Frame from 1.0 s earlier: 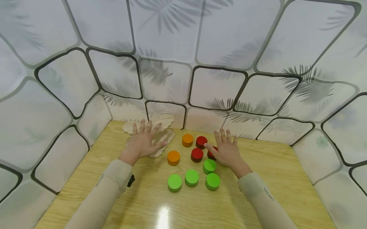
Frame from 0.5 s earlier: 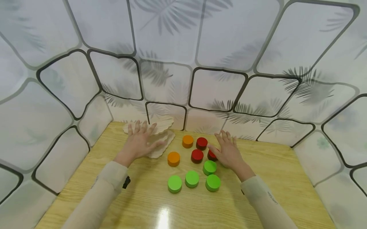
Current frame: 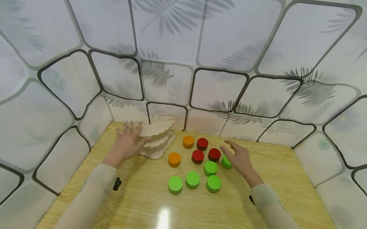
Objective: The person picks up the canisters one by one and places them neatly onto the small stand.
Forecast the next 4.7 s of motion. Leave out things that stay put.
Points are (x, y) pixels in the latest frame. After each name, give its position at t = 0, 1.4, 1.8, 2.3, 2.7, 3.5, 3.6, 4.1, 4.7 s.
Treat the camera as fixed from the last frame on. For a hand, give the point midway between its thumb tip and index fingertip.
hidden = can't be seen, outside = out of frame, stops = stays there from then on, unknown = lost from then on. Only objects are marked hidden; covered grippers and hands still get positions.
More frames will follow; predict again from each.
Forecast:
green round canister: (227, 163) (228, 161) (229, 161) (224, 154) (215, 149) (194, 140) (191, 139) (178, 133) (163, 131)
right hand: (222, 144) (229, 160) (228, 160) (223, 152) (214, 148) (193, 139) (190, 139) (177, 134) (161, 132)

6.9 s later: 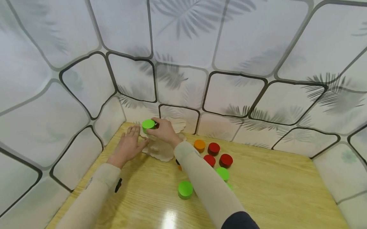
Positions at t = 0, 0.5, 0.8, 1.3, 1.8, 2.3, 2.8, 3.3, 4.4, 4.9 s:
right hand: (148, 125) (147, 124) (148, 123) (162, 125) (171, 133) (188, 139) (204, 145) (221, 150) (231, 158) (227, 159)

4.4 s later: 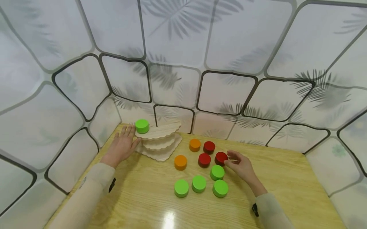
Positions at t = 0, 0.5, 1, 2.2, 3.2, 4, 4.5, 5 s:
red round canister: (221, 158) (221, 158) (221, 158) (216, 150) (189, 139) (176, 132) (168, 130) (163, 129)
right hand: (225, 156) (223, 157) (221, 157) (216, 149) (190, 139) (176, 132) (168, 130) (163, 129)

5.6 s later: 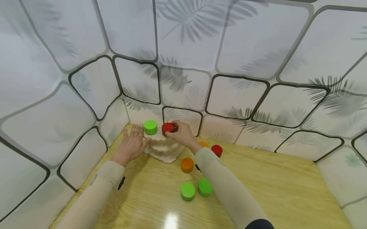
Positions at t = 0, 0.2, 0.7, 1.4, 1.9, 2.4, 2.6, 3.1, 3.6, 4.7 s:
right hand: (167, 129) (167, 129) (166, 129) (165, 128) (164, 127) (164, 127) (168, 126) (187, 134) (206, 147) (212, 162)

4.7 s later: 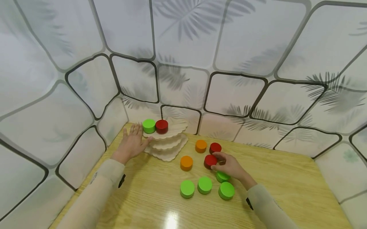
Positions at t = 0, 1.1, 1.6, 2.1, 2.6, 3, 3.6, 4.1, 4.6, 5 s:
red round canister: (210, 162) (211, 159) (207, 150) (202, 146) (190, 136) (184, 129) (179, 126) (175, 127) stops
right hand: (211, 160) (211, 157) (206, 150) (201, 145) (190, 136) (183, 129) (179, 126) (174, 126) stops

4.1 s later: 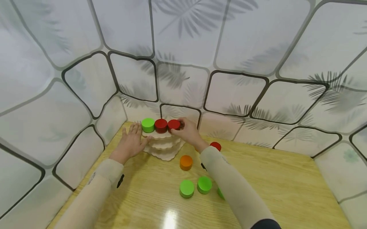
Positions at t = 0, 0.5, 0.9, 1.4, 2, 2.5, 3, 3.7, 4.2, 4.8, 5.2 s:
red round canister: (216, 146) (216, 146) (216, 146) (216, 146) (216, 146) (216, 146) (216, 148) (216, 148) (216, 148) (215, 142) (209, 136)
right hand: (174, 126) (173, 126) (175, 125) (184, 127) (201, 136) (212, 142) (215, 145) (216, 147) (216, 147) (215, 141) (209, 135)

